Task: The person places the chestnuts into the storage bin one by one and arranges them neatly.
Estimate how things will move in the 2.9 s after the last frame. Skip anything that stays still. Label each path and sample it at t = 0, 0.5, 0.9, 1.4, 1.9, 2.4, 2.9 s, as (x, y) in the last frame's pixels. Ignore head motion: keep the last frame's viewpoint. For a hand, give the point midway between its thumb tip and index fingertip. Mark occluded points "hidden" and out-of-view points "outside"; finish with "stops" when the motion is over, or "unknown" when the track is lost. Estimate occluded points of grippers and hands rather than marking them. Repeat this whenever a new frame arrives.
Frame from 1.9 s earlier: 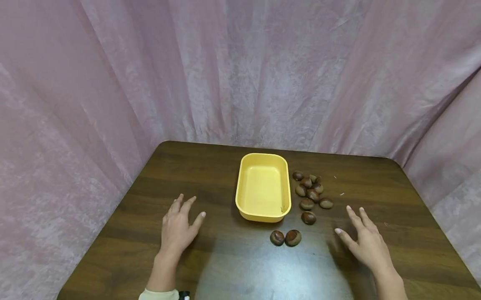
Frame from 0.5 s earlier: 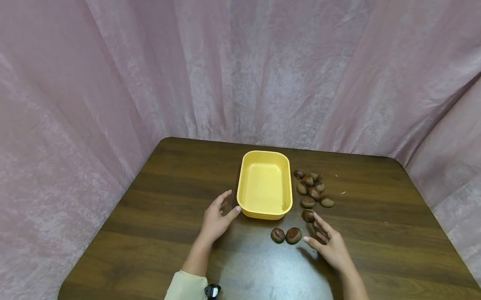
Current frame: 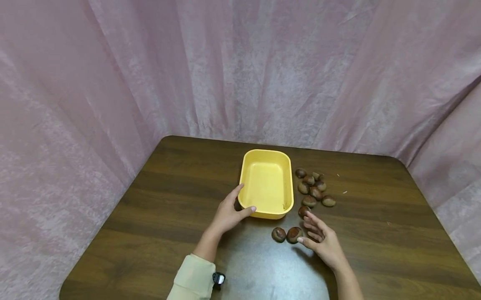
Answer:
brown chestnut: (295, 234) (295, 234) (295, 234) (302, 231) (304, 216) (299, 202) (296, 188)
right hand: (300, 224) (292, 227) (290, 233) (299, 231) (300, 216) (296, 201) (292, 187)

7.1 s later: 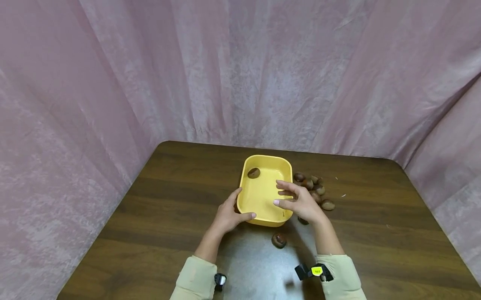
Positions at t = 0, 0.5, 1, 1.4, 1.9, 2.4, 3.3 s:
brown chestnut: (279, 240) (279, 240) (279, 240) (279, 240) (279, 240) (279, 240) (293, 237)
right hand: (273, 191) (282, 201) (289, 215) (290, 225) (286, 235) (280, 239) (290, 239)

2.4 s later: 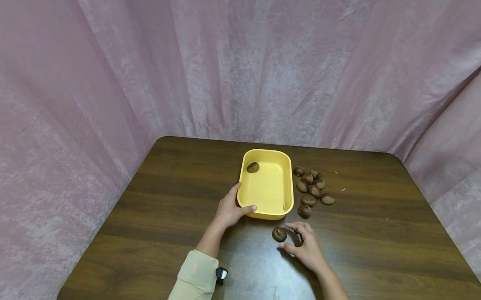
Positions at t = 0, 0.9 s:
brown chestnut: (279, 234) (294, 232)
right hand: (280, 234) (291, 234)

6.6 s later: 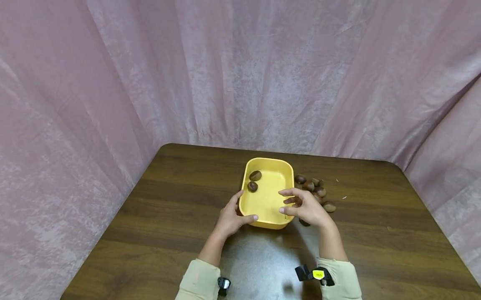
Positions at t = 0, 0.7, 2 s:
right hand: (277, 201) (294, 209) (304, 217)

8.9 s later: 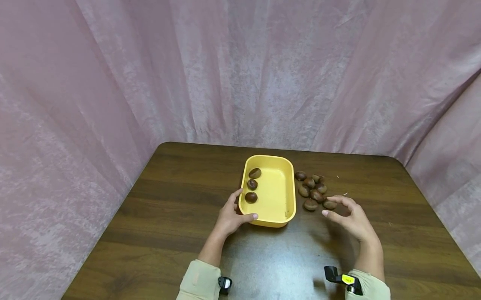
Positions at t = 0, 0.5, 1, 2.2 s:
light brown chestnut: (330, 204) (330, 204) (330, 204) (323, 197)
right hand: (322, 204) (334, 198) (330, 200) (317, 196)

